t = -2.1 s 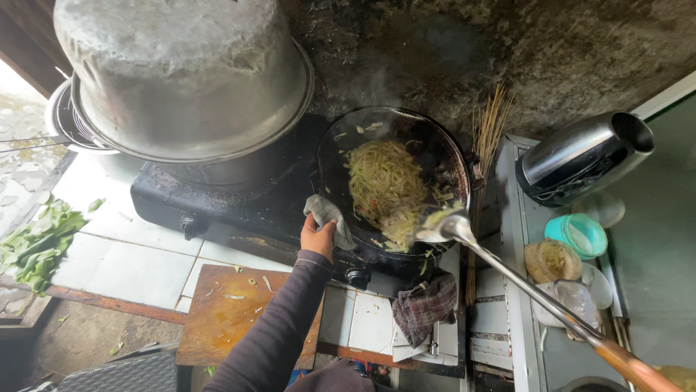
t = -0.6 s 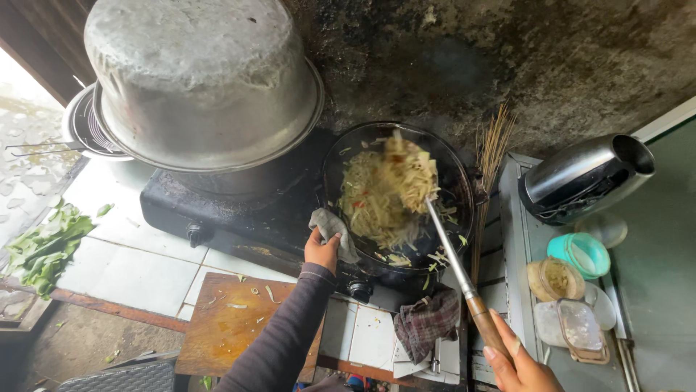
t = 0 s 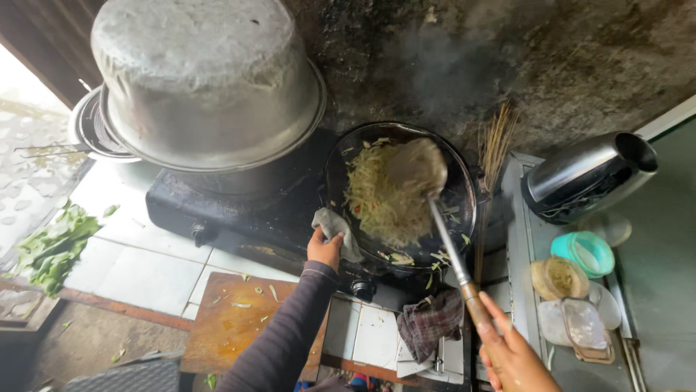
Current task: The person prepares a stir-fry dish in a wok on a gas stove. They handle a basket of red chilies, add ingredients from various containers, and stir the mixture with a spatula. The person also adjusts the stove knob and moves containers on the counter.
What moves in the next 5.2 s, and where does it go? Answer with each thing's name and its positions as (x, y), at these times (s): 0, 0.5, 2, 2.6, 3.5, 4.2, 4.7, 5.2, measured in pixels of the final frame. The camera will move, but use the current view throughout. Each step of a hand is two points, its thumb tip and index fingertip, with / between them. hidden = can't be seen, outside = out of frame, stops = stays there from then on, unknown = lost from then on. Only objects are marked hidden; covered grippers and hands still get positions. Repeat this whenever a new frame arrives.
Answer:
grey cloth: (337, 232) (343, 292) (408, 334) stops
left hand: (343, 231)/(338, 221) (324, 283)/(328, 280) (343, 304)/(332, 264) (345, 302)/(333, 264) (340, 306)/(328, 264) (330, 355)/(296, 307) outside outside
right hand: (477, 324)/(478, 299) (458, 307)/(467, 281) (370, 291)/(371, 296) (368, 285)/(372, 297) (365, 284)/(373, 294) (386, 355)/(417, 331) outside outside

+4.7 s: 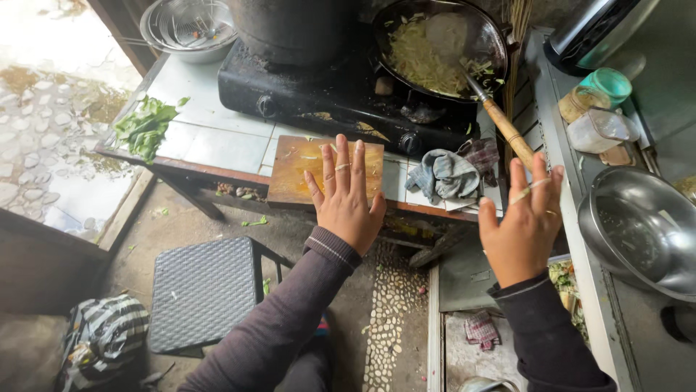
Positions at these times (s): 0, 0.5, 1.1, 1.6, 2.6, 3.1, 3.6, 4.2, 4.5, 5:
black stove knob: (410, 142) (410, 142) (410, 142) (416, 142) stops
left hand: (379, 192)/(355, 139) (365, 176)/(346, 126) (364, 175)/(351, 138) (365, 171)/(354, 135) stops
right hand: (491, 199)/(521, 158) (467, 164)/(484, 134) (420, 152)/(426, 150) (415, 140)/(422, 153) (421, 148)/(430, 143) (414, 141)/(426, 145) (418, 140)/(428, 157) (418, 138)/(426, 146) (418, 140)/(425, 150) (412, 140)/(427, 146)

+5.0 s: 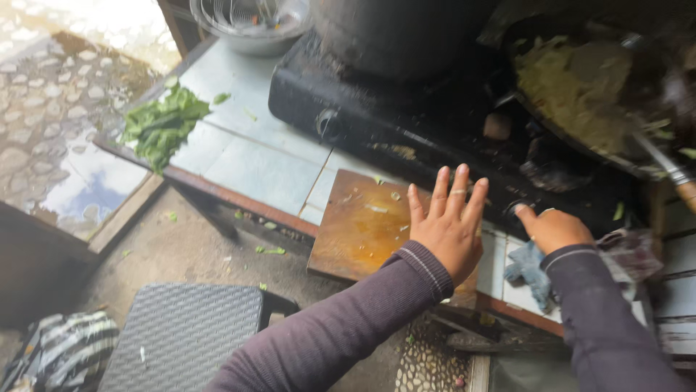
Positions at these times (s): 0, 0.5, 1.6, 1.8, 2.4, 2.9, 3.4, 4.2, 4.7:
black stove knob: (518, 212) (508, 232) stops
steel bowl: hidden outside outside outside outside outside outside (399, 299) (243, 238)
clear plastic cup with dark sauce: hidden hidden outside outside outside outside outside (619, 298) (339, 187)
left hand: (471, 233)/(481, 178) (513, 223)/(523, 134) outside outside outside outside outside outside/(303, 319) (228, 299)/(193, 294)
right hand: (524, 209)/(542, 223) (652, 238)/(694, 207) outside outside outside outside outside (580, 348)/(643, 262) (317, 220)/(350, 158)

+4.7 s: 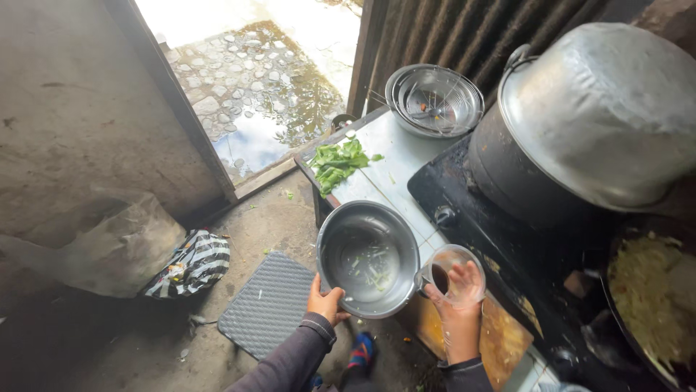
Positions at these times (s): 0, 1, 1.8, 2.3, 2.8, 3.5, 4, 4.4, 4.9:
steel bowl: (368, 259) (353, 207) (347, 195) (347, 195) (347, 195) hidden hidden hidden hidden
clear plastic cup with dark sauce: (454, 277) (418, 225) (419, 224) (419, 224) (419, 224) hidden hidden hidden hidden
wooden cutting board: (478, 332) (478, 332) (466, 329) (456, 332) (451, 362) outside outside outside outside
left hand: (342, 292)/(320, 273) (351, 251)/(346, 252) (404, 310)/(395, 281) (407, 290)/(397, 288) (400, 312)/(385, 300) outside outside outside outside
right hand: (430, 290)/(471, 263) (408, 246)/(441, 227) (476, 371)/(517, 371) (475, 386)/(482, 389) outside outside outside outside outside

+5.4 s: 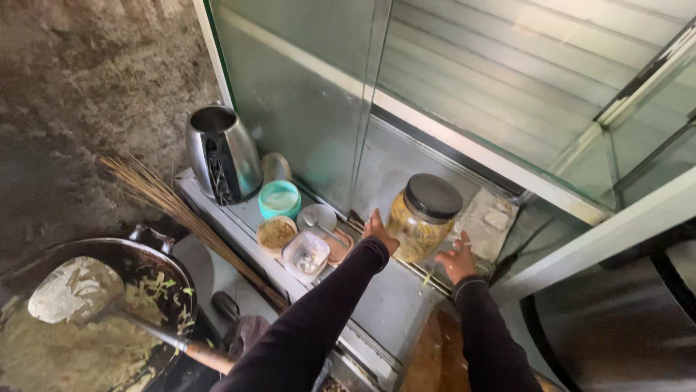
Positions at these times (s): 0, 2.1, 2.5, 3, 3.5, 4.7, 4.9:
small metal spoon: (324, 230) (324, 230) (324, 230) (324, 230) (324, 230) (324, 230) (305, 253)
clear square container of white seasoning: (306, 256) (306, 256) (306, 256) (306, 256) (306, 256) (306, 256) (290, 280)

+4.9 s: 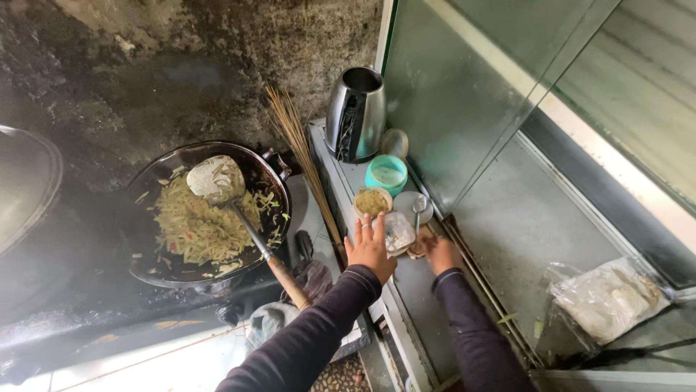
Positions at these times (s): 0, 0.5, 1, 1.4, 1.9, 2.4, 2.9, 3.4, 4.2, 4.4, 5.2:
small metal spoon: (419, 215) (455, 252) hidden hidden hidden hidden hidden hidden hidden hidden hidden
round white lid: (412, 208) (412, 208) (410, 189) (413, 180) (391, 153) (397, 156) (397, 156) (397, 156) (397, 156) (397, 156) (395, 149)
clear square container of white seasoning: (396, 233) (401, 234) (399, 235) (403, 235) (397, 234) (393, 236) (406, 239) (409, 250) (426, 239) (422, 234) (416, 227)
orange square lid: (420, 244) (420, 244) (420, 244) (420, 244) (420, 244) (423, 228) (422, 235) (415, 245) (433, 231) (428, 227) (423, 222)
steel electric kettle: (356, 115) (356, 115) (356, 115) (356, 115) (356, 115) (356, 115) (356, 115) (356, 115) (356, 115) (356, 115) (359, 90)
left hand: (391, 261)/(378, 213) (406, 258)/(389, 209) (406, 258)/(382, 211) (409, 262)/(390, 220) (405, 259)/(384, 222) (400, 259)/(377, 220) (413, 258)/(386, 221) (399, 249)/(387, 228) (405, 211)/(393, 197) (376, 173)/(363, 158) (367, 111)/(353, 113)
right hand: (420, 239)/(432, 246) (464, 265)/(476, 262) (404, 214)/(415, 176) (400, 194)/(418, 160) (408, 173)/(412, 164) (432, 235)/(436, 208) (436, 228)/(435, 217) (426, 237)/(424, 229) (445, 222)/(448, 221) (433, 221)/(443, 203) (408, 158)/(418, 145)

